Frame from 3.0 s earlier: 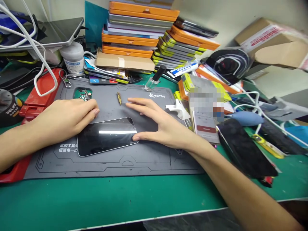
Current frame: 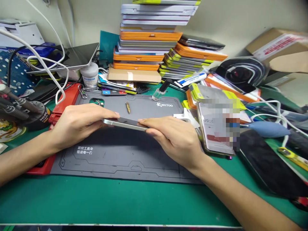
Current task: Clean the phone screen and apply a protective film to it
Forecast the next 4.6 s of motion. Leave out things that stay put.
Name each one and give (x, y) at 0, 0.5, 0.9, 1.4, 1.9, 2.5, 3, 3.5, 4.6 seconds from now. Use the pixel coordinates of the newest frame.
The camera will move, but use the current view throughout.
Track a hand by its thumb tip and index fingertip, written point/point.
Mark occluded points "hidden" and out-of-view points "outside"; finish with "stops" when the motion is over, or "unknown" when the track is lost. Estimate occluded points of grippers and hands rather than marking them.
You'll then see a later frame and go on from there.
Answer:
black-screen smartphone with silver frame: (129, 124) (127, 143) (128, 143) (129, 154) (129, 157) (132, 159) (132, 158) (128, 158) (128, 155)
left hand: (108, 122)/(119, 121) (111, 154)/(120, 144) (114, 160)/(119, 138) (109, 163)/(118, 149) (115, 169)/(110, 159) (114, 171)/(108, 164) (112, 163)/(109, 163) (113, 179)/(112, 157) (109, 185)/(128, 146)
right hand: (146, 129)/(136, 126) (139, 145)/(130, 139) (135, 157)/(128, 156) (137, 173)/(130, 168) (134, 182)/(131, 174) (137, 189)/(129, 181) (139, 190)/(128, 182) (129, 194)/(125, 187) (124, 190)/(122, 180)

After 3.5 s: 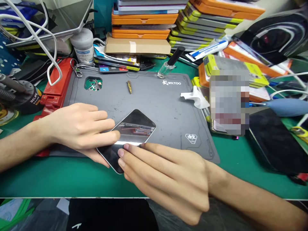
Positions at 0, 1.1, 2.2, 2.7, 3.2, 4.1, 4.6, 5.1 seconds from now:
black-screen smartphone with silver frame: (127, 140) (126, 137) (124, 136) (124, 136) (129, 134) (125, 128) (126, 122) (126, 122)
clear screen protector: (128, 138) (129, 133) (114, 89) stops
white cleaning wipe: (195, 98) (195, 98) (195, 98) (195, 98) (181, 86) (141, 116) (141, 126) (161, 126)
yellow squeeze bottle: hidden hidden hidden hidden hidden hidden outside (18, 140)
left hand: (111, 160)/(110, 139) (108, 165)/(127, 128) (81, 64)/(90, 65) (123, 122)/(111, 102) (120, 149)/(132, 118) (108, 152)/(117, 124) unknown
right hand: (127, 172)/(123, 166) (123, 169)/(120, 160) (160, 87)/(157, 69) (194, 66)/(183, 69) (182, 84)/(178, 93) (141, 142)/(134, 115) (136, 152)/(133, 121) (155, 141)/(144, 121)

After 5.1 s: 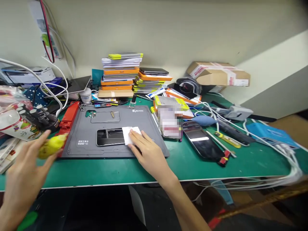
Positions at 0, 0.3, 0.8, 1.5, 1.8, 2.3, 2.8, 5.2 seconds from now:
white cleaning wipe: (131, 135) (143, 135) (146, 135) (145, 135) (145, 136) (145, 136) (145, 136) (131, 130)
yellow squeeze bottle: (51, 146) (105, 135) (112, 134) (105, 133) (96, 135) (83, 137) (87, 139) outside
left hand: (65, 153)/(65, 135) (104, 140)/(103, 133) (110, 137)/(113, 129) (103, 136)/(106, 128) (97, 137)/(99, 129) (81, 140)/(87, 133) (85, 140)/(90, 133) unknown
right hand: (130, 145)/(124, 134) (149, 137)/(141, 135) (152, 136)/(145, 134) (152, 136)/(146, 134) (153, 136)/(146, 134) (153, 137)/(146, 135) (153, 136)/(145, 135) (136, 132)/(135, 132)

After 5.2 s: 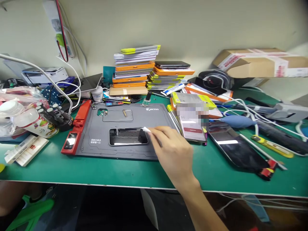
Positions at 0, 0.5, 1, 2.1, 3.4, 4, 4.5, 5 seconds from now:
white cleaning wipe: (146, 130) (142, 138) (141, 135) (135, 134) (120, 142) (115, 140) (142, 140) (144, 142)
right hand: (152, 132)/(149, 132) (137, 156)/(137, 134) (130, 155)/(136, 131) (124, 154)/(130, 130) (109, 166)/(113, 138) (102, 166)/(108, 139) (136, 157)/(137, 133) (139, 160)/(141, 135)

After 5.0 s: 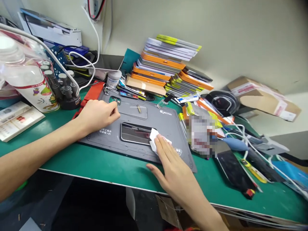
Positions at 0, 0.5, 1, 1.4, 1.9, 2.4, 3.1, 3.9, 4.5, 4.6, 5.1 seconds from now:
white cleaning wipe: (158, 141) (159, 141) (158, 140) (149, 130) (145, 129) (135, 125) (123, 134) (141, 130) (157, 135) (153, 130) (153, 131)
right hand: (146, 158)/(155, 133) (150, 160)/(156, 135) (148, 158)/(155, 132) (139, 147)/(145, 123) (136, 144)/(140, 122) (126, 144)/(130, 120) (110, 168)/(116, 130) (127, 151)/(136, 125) (145, 155)/(149, 129) (142, 149)/(147, 125) (144, 150)/(149, 126)

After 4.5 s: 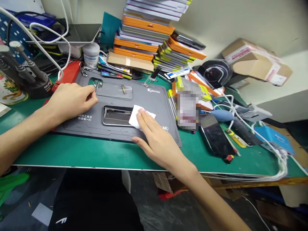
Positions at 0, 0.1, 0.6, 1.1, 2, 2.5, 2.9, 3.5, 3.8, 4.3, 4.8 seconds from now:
white cleaning wipe: (140, 117) (135, 112) (136, 114) (127, 119) (136, 117) (106, 111) (112, 108) (143, 123) (142, 111) stops
left hand: (91, 97)/(87, 101) (91, 96)/(87, 100) (92, 97)/(89, 100) (91, 95)/(87, 100) (91, 94)/(87, 100) (88, 93)/(83, 94) (88, 93)/(82, 94) (92, 95)/(87, 100) (91, 95)/(86, 100) (91, 97)/(86, 100) (92, 98)/(90, 100)
right hand: (128, 138)/(132, 111) (125, 134)/(130, 108) (127, 134)/(133, 108) (114, 139)/(121, 111) (123, 136)/(133, 113) (77, 144)/(98, 112) (89, 136)/(108, 107) (129, 142)/(137, 114) (128, 131)/(136, 107) (128, 130)/(136, 106) (131, 129)/(136, 106)

